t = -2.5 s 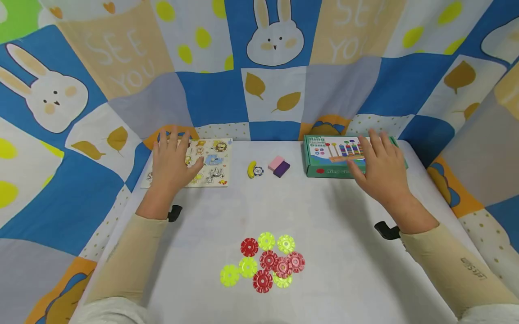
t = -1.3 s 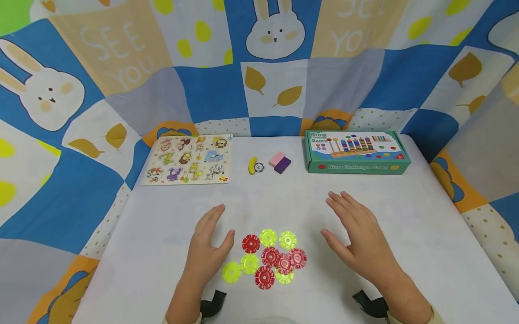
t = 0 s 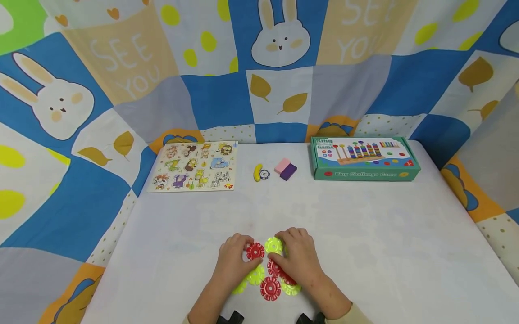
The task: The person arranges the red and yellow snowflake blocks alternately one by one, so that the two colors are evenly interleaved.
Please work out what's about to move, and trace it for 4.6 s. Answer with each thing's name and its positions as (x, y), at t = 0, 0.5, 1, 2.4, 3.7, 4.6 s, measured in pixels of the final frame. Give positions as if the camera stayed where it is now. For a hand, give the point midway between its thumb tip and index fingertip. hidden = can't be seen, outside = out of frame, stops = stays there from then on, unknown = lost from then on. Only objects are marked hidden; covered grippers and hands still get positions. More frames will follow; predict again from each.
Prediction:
red snowflake block: (255, 252) (256, 253) (259, 251) (220, 201) (209, 205) (209, 204)
yellow snowflake block: (273, 247) (273, 247) (273, 247) (273, 247) (274, 245) (253, 197)
left hand: (259, 252) (258, 255) (263, 251) (223, 201) (212, 206) (212, 205)
right hand: (273, 248) (272, 249) (273, 249) (276, 251) (275, 245) (254, 195)

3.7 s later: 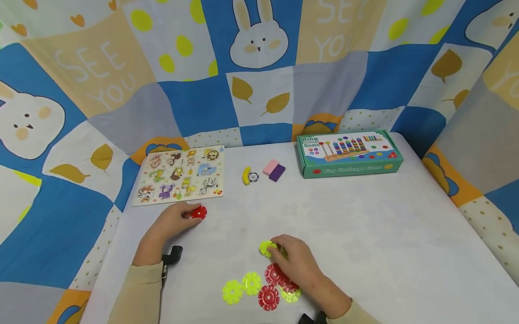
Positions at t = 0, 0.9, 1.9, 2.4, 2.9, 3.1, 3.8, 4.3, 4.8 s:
yellow snowflake block: (268, 248) (243, 202) (216, 214) stops
left hand: (202, 214) (201, 213) (202, 212) (202, 213) (201, 212) (206, 210) (215, 211) stops
right hand: (269, 248) (244, 200) (221, 211) (220, 211) (222, 212) (222, 211) (243, 221) (271, 256) (273, 277)

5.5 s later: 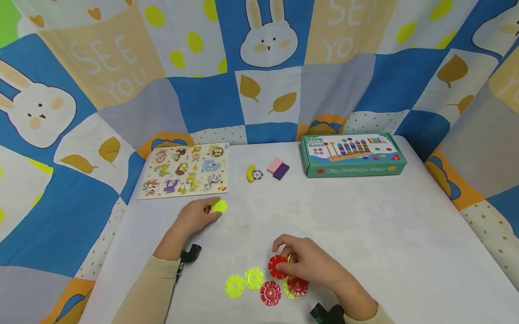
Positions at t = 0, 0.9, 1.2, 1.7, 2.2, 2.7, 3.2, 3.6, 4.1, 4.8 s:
red snowflake block: (278, 266) (263, 195) (246, 188) (241, 199) (236, 205) stops
right hand: (275, 263) (263, 196) (246, 188) (241, 198) (241, 204) (239, 205) (241, 205) (245, 215) (265, 243) (289, 259)

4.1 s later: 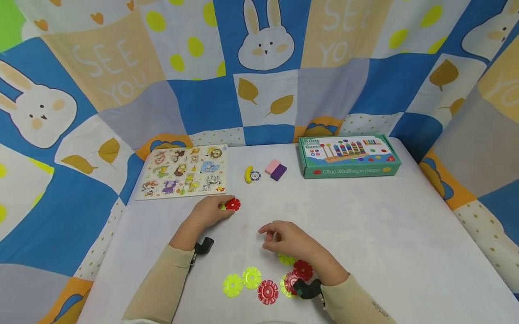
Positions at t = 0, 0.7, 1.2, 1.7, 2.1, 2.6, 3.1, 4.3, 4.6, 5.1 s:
yellow snowflake block: (287, 257) (288, 254) (285, 254) (280, 217) (268, 199) (252, 201) (250, 204) stops
left hand: (235, 205) (235, 206) (235, 206) (235, 206) (235, 206) (235, 205) (236, 206) (249, 205) stops
right hand: (262, 242) (286, 258) (285, 254) (278, 217) (266, 199) (252, 201) (257, 204) (275, 226) (291, 256) (299, 267)

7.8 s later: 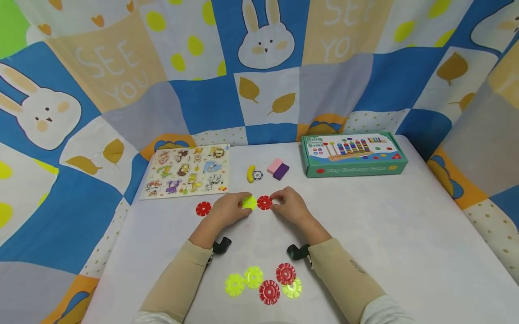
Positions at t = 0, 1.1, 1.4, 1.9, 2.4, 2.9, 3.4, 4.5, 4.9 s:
red snowflake block: (285, 274) (285, 274) (292, 267) (316, 249) stops
red snowflake block: (269, 292) hidden hidden hidden (305, 264) stops
yellow snowflake block: (235, 284) (235, 284) (241, 260) (244, 247) (247, 246) (269, 238) (269, 238) (288, 198) (281, 200)
yellow snowflake block: (253, 277) (253, 277) (262, 262) (274, 240) (287, 246) stops
yellow snowflake block: (292, 287) (300, 282) (302, 281) (322, 273) (321, 281) stops
left hand: (253, 204) (266, 202) stops

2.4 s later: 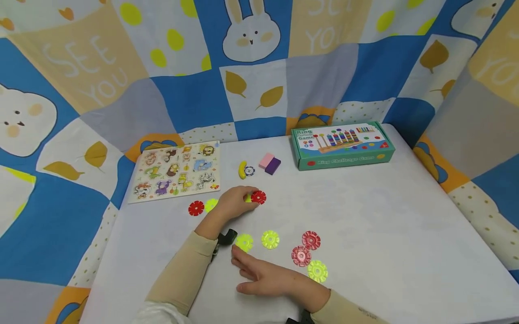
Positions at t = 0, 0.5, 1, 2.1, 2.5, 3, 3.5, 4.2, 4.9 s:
yellow snowflake block: (243, 243) (264, 233) (264, 234) (282, 193) (274, 195) stops
left hand: (259, 198) (260, 198) (259, 198) (259, 199) (259, 199) (259, 199) (272, 197) (275, 200) (277, 199)
right hand: (235, 267) (260, 237) (266, 238) (280, 193) (279, 196) (280, 197) (281, 198) (296, 215) (311, 244)

